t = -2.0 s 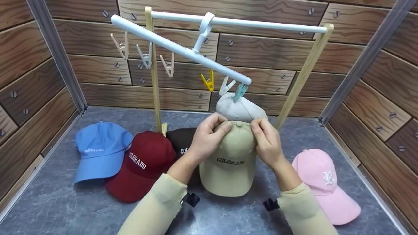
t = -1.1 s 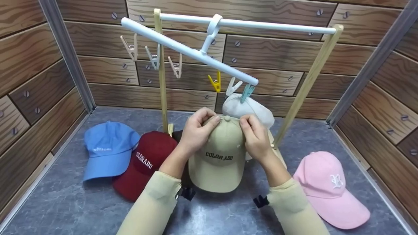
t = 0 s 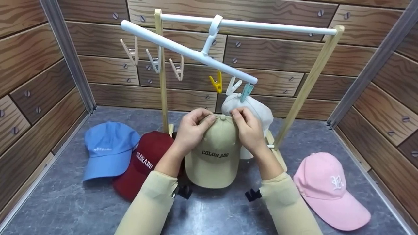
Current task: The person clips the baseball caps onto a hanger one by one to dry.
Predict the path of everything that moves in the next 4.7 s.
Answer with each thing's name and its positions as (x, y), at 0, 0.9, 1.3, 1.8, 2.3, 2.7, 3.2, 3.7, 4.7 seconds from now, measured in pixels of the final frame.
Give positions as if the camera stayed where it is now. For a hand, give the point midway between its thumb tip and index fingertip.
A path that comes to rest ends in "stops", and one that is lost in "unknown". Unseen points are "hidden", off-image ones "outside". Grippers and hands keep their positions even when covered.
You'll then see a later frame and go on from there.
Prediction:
khaki Colorado baseball cap: (215, 151) (215, 150) (215, 150) (215, 150) (216, 142) (215, 138) (216, 135) (220, 132) (222, 129)
white plastic hanger with clips: (202, 58) (203, 58) (204, 58) (204, 59) (204, 59) (206, 60) (206, 58) (208, 56) (223, 57)
left hand: (221, 121) (220, 121) (220, 122) (220, 121) (222, 112) (220, 107) (221, 105) (221, 102) (221, 100)
right hand: (238, 115) (234, 90) (234, 86) (235, 85) (234, 85) (233, 87) (235, 90) (237, 92) (238, 95)

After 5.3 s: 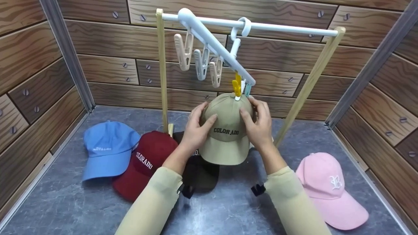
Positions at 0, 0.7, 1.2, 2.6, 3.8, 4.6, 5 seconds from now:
left hand: (217, 112) (220, 120) (222, 123) (266, 161) (290, 174) (300, 176) (302, 179)
right hand: (250, 107) (252, 122) (252, 129) (278, 142) (304, 148) (319, 152) (323, 153)

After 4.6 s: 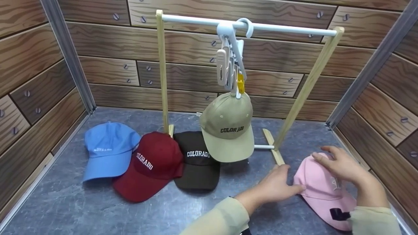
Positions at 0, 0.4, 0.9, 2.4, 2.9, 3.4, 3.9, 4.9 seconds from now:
pink baseball cap: (324, 189) (322, 188) (321, 189) (303, 189) (286, 192) (274, 195) (270, 198) (258, 199)
left hand: (300, 177) (303, 179) (308, 186) (284, 183) (267, 181) (257, 180) (256, 180) (256, 174)
right hand: (320, 153) (324, 153) (323, 154) (295, 155) (288, 162) (282, 165) (276, 168) (267, 171)

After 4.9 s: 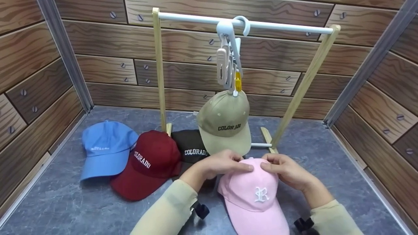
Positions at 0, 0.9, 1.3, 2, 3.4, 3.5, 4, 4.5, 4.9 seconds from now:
pink baseball cap: (253, 196) (238, 195) (230, 190) (228, 179) (227, 149) (227, 146) (227, 137) (226, 132) (225, 132)
left hand: (253, 172) (242, 166) (238, 160) (235, 150) (235, 120) (234, 119) (235, 110) (235, 105) (235, 105)
right hand: (265, 169) (255, 169) (248, 163) (245, 151) (246, 124) (246, 122) (246, 114) (245, 109) (245, 105)

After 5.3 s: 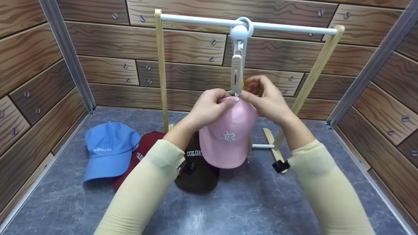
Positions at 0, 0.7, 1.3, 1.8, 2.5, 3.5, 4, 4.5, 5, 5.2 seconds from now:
left hand: (239, 107) (237, 107) (238, 106) (240, 105) (239, 102) (239, 102) (238, 102) (237, 101) (228, 109) (225, 113)
right hand: (248, 92) (241, 87) (242, 85) (242, 84) (243, 85) (243, 84) (243, 85) (244, 93) (248, 102) (250, 107)

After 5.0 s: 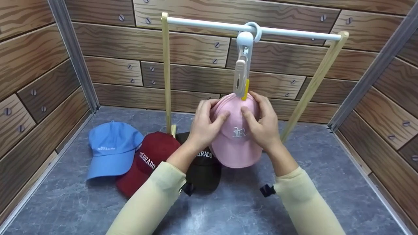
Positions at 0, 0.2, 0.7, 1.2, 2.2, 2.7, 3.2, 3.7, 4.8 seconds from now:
left hand: (230, 111) (228, 115) (224, 122) (218, 128) (212, 140) (197, 142) (178, 142) (170, 138) (172, 140)
right hand: (251, 104) (253, 109) (257, 120) (257, 127) (267, 145) (274, 149) (281, 148) (284, 148) (278, 152)

